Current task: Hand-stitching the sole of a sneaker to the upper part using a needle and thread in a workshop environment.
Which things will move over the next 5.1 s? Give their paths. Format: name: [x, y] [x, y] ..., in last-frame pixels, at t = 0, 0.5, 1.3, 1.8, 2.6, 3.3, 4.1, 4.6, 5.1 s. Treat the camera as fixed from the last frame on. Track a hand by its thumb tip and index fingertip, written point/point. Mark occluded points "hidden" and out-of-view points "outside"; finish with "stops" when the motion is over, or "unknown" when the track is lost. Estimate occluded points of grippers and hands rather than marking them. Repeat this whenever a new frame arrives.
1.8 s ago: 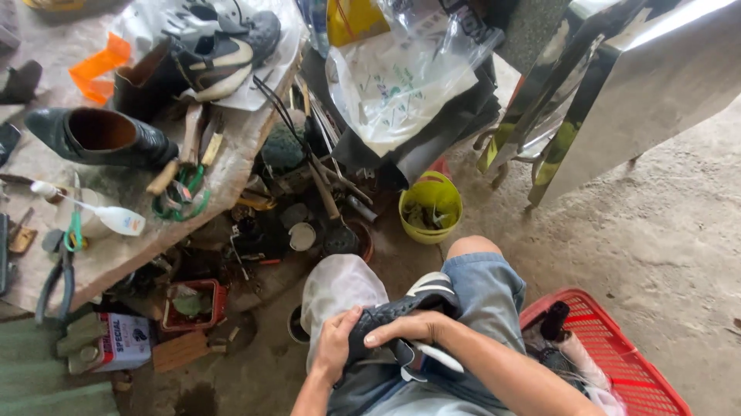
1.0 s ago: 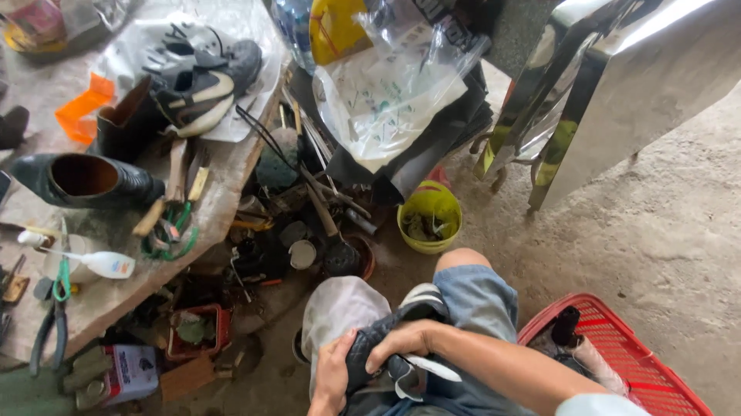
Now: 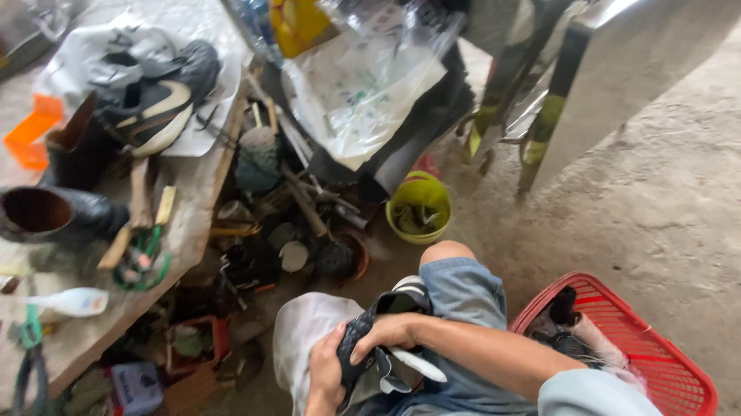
black sneaker with white swoosh: [376, 324] [389, 328] [392, 321] [393, 326] [379, 331] [349, 331] [445, 325] [430, 127] [425, 149]
black insole: [417, 365] [437, 368] [432, 362] [439, 367] [547, 326] [591, 384] stops
left hand: [343, 327]/[353, 324] [353, 328]/[368, 324] [352, 323]/[366, 319] [356, 322]/[370, 318] [342, 327]/[356, 323] [315, 344]/[332, 337] [382, 329]/[407, 329] [382, 298]/[391, 287] [380, 293]/[384, 286]
right hand: [354, 361]/[345, 357] [365, 365]/[356, 361] [362, 354]/[352, 348] [365, 355]/[354, 346] [603, 342]/[583, 331] [650, 408]/[654, 399] [470, 329]/[458, 312] [431, 143]/[464, 119] [417, 163]/[437, 136]

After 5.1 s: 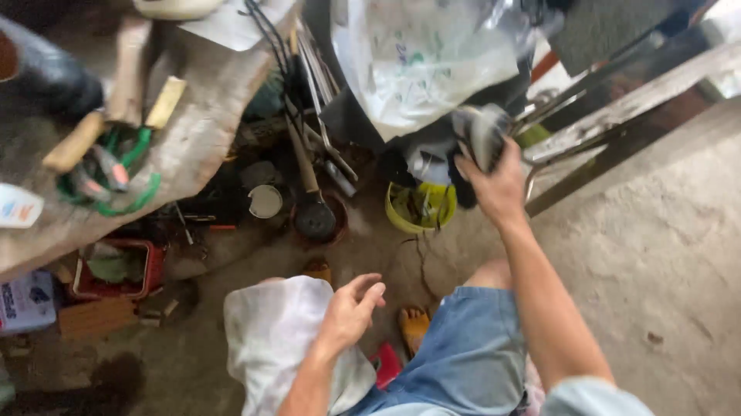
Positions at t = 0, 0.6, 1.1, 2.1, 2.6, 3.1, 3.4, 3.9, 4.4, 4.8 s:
black sneaker with white swoosh: [475, 144] [446, 336] [460, 332] [650, 312] outside [722, 371] [610, 386] [619, 380] [595, 334] [568, 362]
left hand: [380, 285]/[381, 276] [368, 342]/[403, 327] [427, 390]/[403, 335] [393, 387]/[397, 381] unknown
right hand: [462, 158]/[492, 135] [507, 311]/[461, 272] [489, 348]/[481, 331] [617, 316]/[622, 299] outside outside [634, 351]/[610, 343] [615, 365]/[607, 338] [584, 329]/[584, 337] [587, 341]/[591, 306]

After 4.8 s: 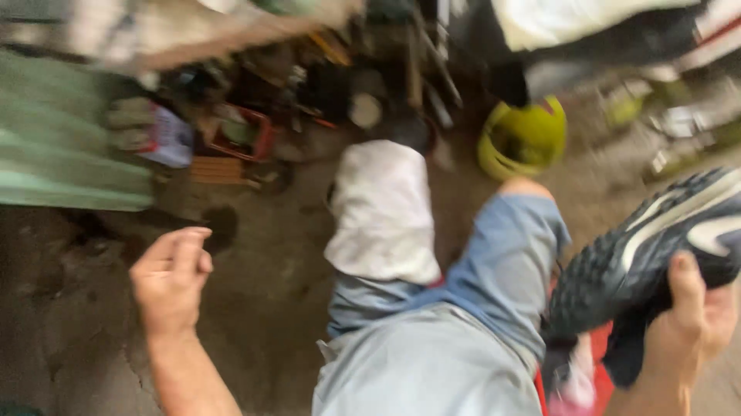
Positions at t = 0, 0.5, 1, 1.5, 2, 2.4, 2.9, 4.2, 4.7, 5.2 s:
black sneaker with white swoosh: [654, 254] [507, 247] [465, 231] [512, 235] [494, 231] [460, 229] [454, 201] stops
wooden-handled stitching awl: hidden hidden hidden [297, 5] [389, 199] [394, 196] [326, 79] [251, 15] [304, 13] outside
pale yellow wax block: outside outside outside outside outside outside outside [383, 11] outside outside
left hand: [195, 235]/[206, 234] [250, 207]/[249, 198] outside [263, 25]/[273, 34] [358, 217]/[367, 209] [365, 204]/[372, 194] [327, 113]/[320, 102] [281, 12]/outside [345, 5]/[328, 1] outside
right hand: [683, 258]/[703, 231] [519, 245]/[521, 241] [459, 239]/[457, 220] [532, 236]/[523, 225] [497, 223]/[496, 229] [452, 228]/[462, 216] [423, 11]/outside [369, 38]/[374, 27] outside/[357, 9] outside

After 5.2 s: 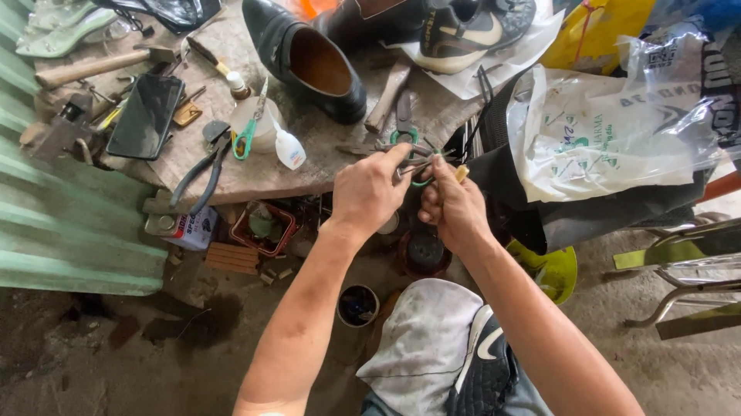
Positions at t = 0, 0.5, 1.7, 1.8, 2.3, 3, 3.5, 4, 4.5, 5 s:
black sneaker with white swoosh: [486, 364] [486, 364] [486, 364] [486, 364] [486, 364] [486, 364] [486, 364] [490, 379] [507, 407] [499, 410]
wooden-handled stitching awl: [399, 172] [385, 190] [312, 181] [325, 185] hidden hidden [333, 324] [417, 364] [421, 393] [458, 405]
pale yellow wax block: [460, 174] [500, 150] [472, 152] [449, 158] [395, 147] [391, 143] [397, 139] hidden hidden hidden
large green-handled scissors: [411, 150] [446, 147] [480, 109] [480, 109] [480, 109] [480, 109] [480, 109] hidden hidden hidden
pliers with red and grey handles: [373, 150] [376, 153] [327, 145] [327, 145] [327, 145] [327, 145] [327, 145] hidden hidden hidden
left hand: [409, 171]/[410, 151] [384, 186]/[385, 171] [325, 177]/[316, 160] [338, 187]/[330, 162] [387, 175]/[387, 150] [382, 191]/[385, 167] [338, 330]/[336, 321] [421, 376]/[421, 357] [436, 404]/[435, 394] outside/[457, 404]
right hand: [437, 156]/[424, 175] [478, 136]/[465, 156] [452, 162]/[460, 146] [441, 174]/[443, 148] [405, 160]/[407, 146] [399, 153]/[407, 154] [522, 255]/[517, 254] [466, 411]/[474, 391] outside [476, 415]/[484, 407]

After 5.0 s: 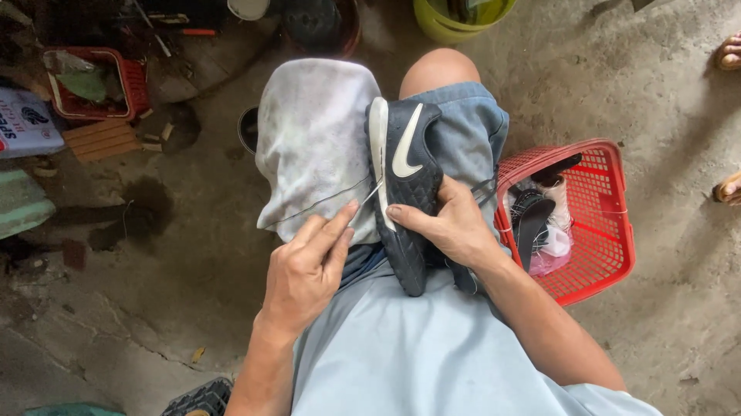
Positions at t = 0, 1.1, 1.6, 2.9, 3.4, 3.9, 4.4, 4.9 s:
black sneaker with white swoosh: [405, 194] [405, 191] [399, 182] [386, 184] [378, 208] [384, 207] stops
wooden-handled stitching awl: [359, 208] [363, 203] [366, 185] [359, 175] [347, 195] [352, 191] [354, 191] [347, 198]
black thread: [324, 200] [324, 200] [324, 200] hidden hidden hidden [482, 238] [470, 223]
left hand: [347, 232]/[357, 208] [341, 237]/[362, 212] [339, 217]/[363, 191] [334, 192]/[353, 183] [323, 204]/[340, 204] [320, 207]/[345, 193] [316, 207]/[346, 195] [328, 209]/[342, 205]
right hand: [390, 205]/[400, 192] [392, 202]/[403, 187] [388, 194]/[393, 183] [400, 203]/[393, 176] [431, 241]/[428, 220] [426, 236]/[412, 224] [599, 321]/[591, 311] [476, 238]/[479, 224]

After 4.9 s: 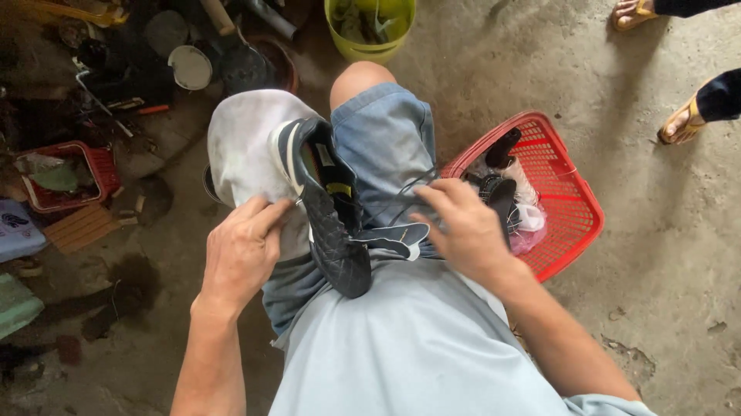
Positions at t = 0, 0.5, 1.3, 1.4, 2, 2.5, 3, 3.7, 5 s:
black sneaker with white swoosh: [326, 206] [326, 206] [326, 206] [326, 206] [347, 197] [344, 191] stops
wooden-handled stitching awl: [294, 202] [298, 198] [305, 192] [309, 191] [313, 190] [316, 189] [236, 206] [236, 222] [324, 210]
black thread: [408, 196] [415, 179] [391, 185] [394, 187] hidden hidden [293, 188] [291, 190] [286, 200]
left hand: [278, 216]/[291, 210] [279, 213]/[294, 208] [290, 210]/[299, 205] [296, 207]/[301, 206] [297, 205]/[305, 211] [312, 199]/[305, 205] [288, 210]/[231, 228] [268, 201]/[272, 207] [306, 212]/[305, 228]
right hand: [420, 210]/[418, 197] [491, 224]/[479, 210] [406, 193]/[406, 190] [438, 208]/[435, 211] [367, 188]/[342, 175] [382, 193]/[355, 184] [364, 178]/[347, 167] [386, 165]/[367, 151] [486, 156]/[505, 174]

